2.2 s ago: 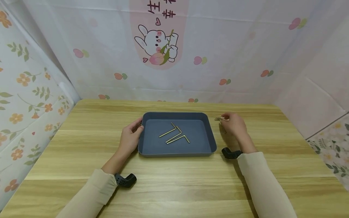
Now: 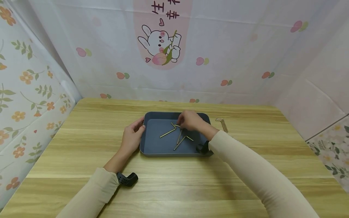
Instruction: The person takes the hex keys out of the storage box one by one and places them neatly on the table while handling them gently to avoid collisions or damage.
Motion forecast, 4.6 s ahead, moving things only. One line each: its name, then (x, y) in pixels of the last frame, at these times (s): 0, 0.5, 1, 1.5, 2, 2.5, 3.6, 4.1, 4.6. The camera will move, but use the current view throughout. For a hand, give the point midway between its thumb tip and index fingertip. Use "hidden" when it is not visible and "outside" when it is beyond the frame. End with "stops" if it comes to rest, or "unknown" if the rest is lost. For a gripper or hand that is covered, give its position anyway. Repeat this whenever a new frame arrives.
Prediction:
gold L-shaped hex key: (180, 134) (180, 134) (182, 134) (182, 133) (182, 132) (192, 122) (228, 121) (227, 123) (226, 124)
right hand: (181, 127) (182, 131) (180, 129) (180, 129) (179, 128) (190, 117) (229, 116) (229, 118) (227, 119)

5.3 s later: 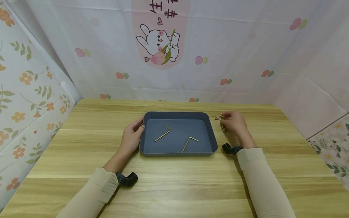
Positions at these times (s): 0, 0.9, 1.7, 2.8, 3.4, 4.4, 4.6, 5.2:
gold L-shaped hex key: (164, 134) (164, 134) (164, 134) (164, 134) (174, 131) (176, 131) (178, 132) (186, 124)
right hand: (223, 118) (210, 112) (177, 123) (170, 128) (169, 124) (173, 127) (175, 127) (183, 119)

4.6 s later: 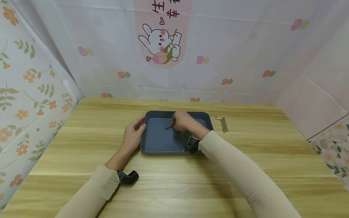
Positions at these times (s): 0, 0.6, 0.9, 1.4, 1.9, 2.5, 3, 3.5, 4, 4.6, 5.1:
gold L-shaped hex key: (179, 131) (186, 123) (196, 118) (215, 114) (229, 114) (229, 119) (228, 121) stops
right hand: (176, 127) (184, 118) (194, 114) (214, 109) (228, 109) (229, 116) (228, 117) (228, 118) (228, 117) (217, 114) (203, 121)

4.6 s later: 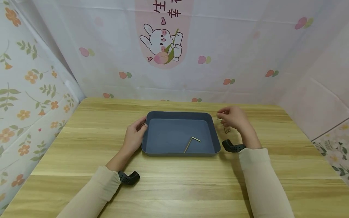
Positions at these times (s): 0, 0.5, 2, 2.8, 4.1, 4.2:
gold L-shaped hex key: (190, 142) (190, 142) (187, 135) (191, 133) stops
right hand: (219, 114) (204, 122) (189, 133) (188, 130) stops

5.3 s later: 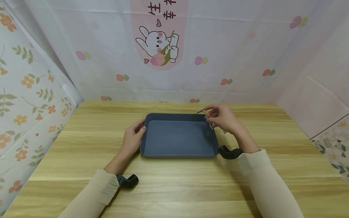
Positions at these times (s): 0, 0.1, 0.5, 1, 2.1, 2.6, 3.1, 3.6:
gold L-shaped hex key: (208, 118) (211, 116) (223, 116) (229, 115) (229, 121) (229, 122) (228, 122) hidden
right hand: (208, 115) (212, 113) (224, 112) (229, 111) (231, 117) stops

